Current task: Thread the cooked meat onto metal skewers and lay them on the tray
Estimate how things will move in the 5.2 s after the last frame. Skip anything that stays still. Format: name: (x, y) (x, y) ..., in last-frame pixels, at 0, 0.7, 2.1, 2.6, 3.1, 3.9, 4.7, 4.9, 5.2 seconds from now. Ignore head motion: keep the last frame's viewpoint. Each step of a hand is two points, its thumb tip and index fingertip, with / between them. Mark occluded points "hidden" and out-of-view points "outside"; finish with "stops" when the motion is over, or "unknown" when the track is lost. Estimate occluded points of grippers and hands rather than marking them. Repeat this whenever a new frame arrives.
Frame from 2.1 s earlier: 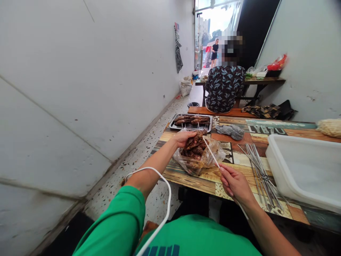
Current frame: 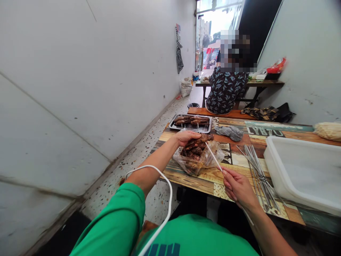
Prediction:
flat metal skewer: (225, 176) (227, 177) (235, 184) (232, 182) (232, 181) (228, 174) (220, 168) (217, 161) (224, 156)
piece of cooked brown meat: (200, 140) (201, 140) (202, 140) (204, 140) (206, 140) (207, 139) (204, 140) (205, 140) (208, 138)
left hand: (202, 138)/(204, 139) (203, 138)/(204, 138) (202, 140)/(201, 138) (203, 142)/(203, 140) (205, 144)/(206, 142) (205, 142)/(205, 141) (203, 143)/(202, 142) (205, 142)/(204, 142) (195, 143)/(196, 144)
right hand: (221, 171)/(215, 166) (223, 173)/(217, 168) (236, 184)/(226, 177) (232, 182)/(223, 176) (229, 179)/(222, 174) (227, 174)/(220, 168) (219, 168)/(213, 167) (214, 161)/(210, 161) (222, 157)/(217, 157)

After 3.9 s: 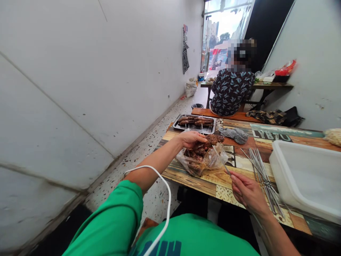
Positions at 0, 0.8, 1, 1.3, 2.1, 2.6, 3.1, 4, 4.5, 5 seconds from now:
flat metal skewer: (231, 176) (223, 170) (220, 163) (228, 158) (230, 167) (231, 168) (232, 168) (229, 173) (225, 174) (228, 176)
piece of cooked brown meat: (211, 140) (208, 141) (210, 141) (213, 139) (212, 147) (213, 148) (214, 148) (211, 154) (209, 152) (211, 154)
piece of cooked brown meat: hidden hidden hidden hidden hidden (198, 136) (195, 149) (197, 143) (198, 140) (200, 136)
left hand: (209, 143)/(209, 142) (207, 144)/(206, 143) (209, 143)/(208, 143) (199, 144)/(199, 145) (193, 145)/(195, 145) (201, 137)/(200, 137) (199, 151)/(201, 148) unknown
right hand: (230, 176)/(223, 171) (222, 170)/(216, 169) (218, 163)/(214, 162) (226, 159)/(221, 159) (229, 167)/(223, 167) (231, 170)/(225, 170) (231, 170)/(226, 169) (228, 174)/(223, 174) (224, 175)/(218, 174) (227, 178)/(220, 176)

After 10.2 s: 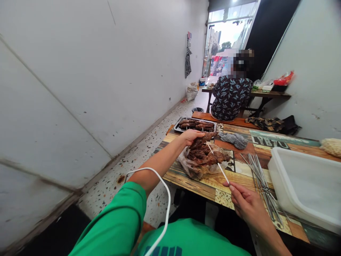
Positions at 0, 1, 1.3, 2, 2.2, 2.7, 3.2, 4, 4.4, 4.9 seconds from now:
flat metal skewer: (229, 183) (233, 184) (233, 186) (235, 186) (236, 186) (239, 186) (239, 187) (230, 185) (227, 185) (225, 183)
right hand: (229, 186)/(220, 183) (233, 188)/(224, 184) (233, 187)/(223, 185) (235, 189)/(225, 186) (236, 189)/(225, 186) (241, 190)/(228, 187) (241, 190)/(230, 187) (231, 189)/(223, 187) (228, 188)/(220, 185) (225, 186)/(218, 183)

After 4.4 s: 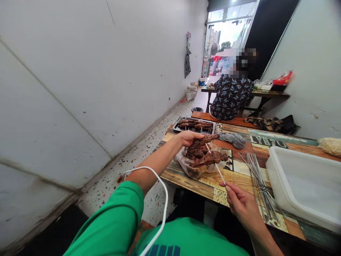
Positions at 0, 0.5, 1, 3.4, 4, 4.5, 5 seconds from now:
flat metal skewer: (225, 183) (222, 182) (221, 180) (201, 129) (198, 126) (202, 132) (202, 132)
piece of cooked brown meat: (210, 159) (209, 157) (209, 156) (194, 125) (188, 125) (195, 127) (195, 127)
piece of cooked brown meat: (203, 140) (204, 140) (204, 141) (193, 121) (190, 121) (196, 123) (196, 123)
left hand: (204, 138)/(206, 138) (205, 139)/(207, 138) (205, 140)/(207, 141) (196, 147)/(199, 143) (185, 147)/(189, 140) (198, 148)/(202, 146) (197, 149)/(201, 148)
right hand: (225, 187)/(218, 184) (223, 185)/(215, 182) (222, 182)/(214, 180) (196, 124)/(198, 126) (190, 120)/(192, 125) unknown

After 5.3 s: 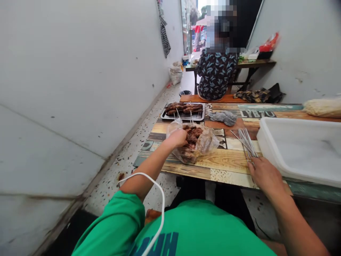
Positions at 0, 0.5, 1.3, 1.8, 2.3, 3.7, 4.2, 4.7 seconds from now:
flat metal skewer: hidden hidden hidden (252, 159) (235, 171) (213, 162) stops
piece of cooked brown meat: hidden hidden (189, 133) (188, 134) (191, 130) (188, 125) (191, 124) (193, 127)
left hand: (186, 142)/(187, 140) (180, 136)/(183, 136) (184, 137)/(187, 134) (182, 138)/(185, 136) (192, 127)/(191, 123) (183, 124)/(183, 121) (184, 126)/(184, 121) unknown
right hand: (251, 161)/(252, 164) (248, 157)/(249, 161) (247, 154)/(249, 156) (244, 154)/(242, 151) (227, 159)/(220, 156) (212, 163)/(204, 162) (212, 163)/(205, 162) (210, 161)/(204, 159)

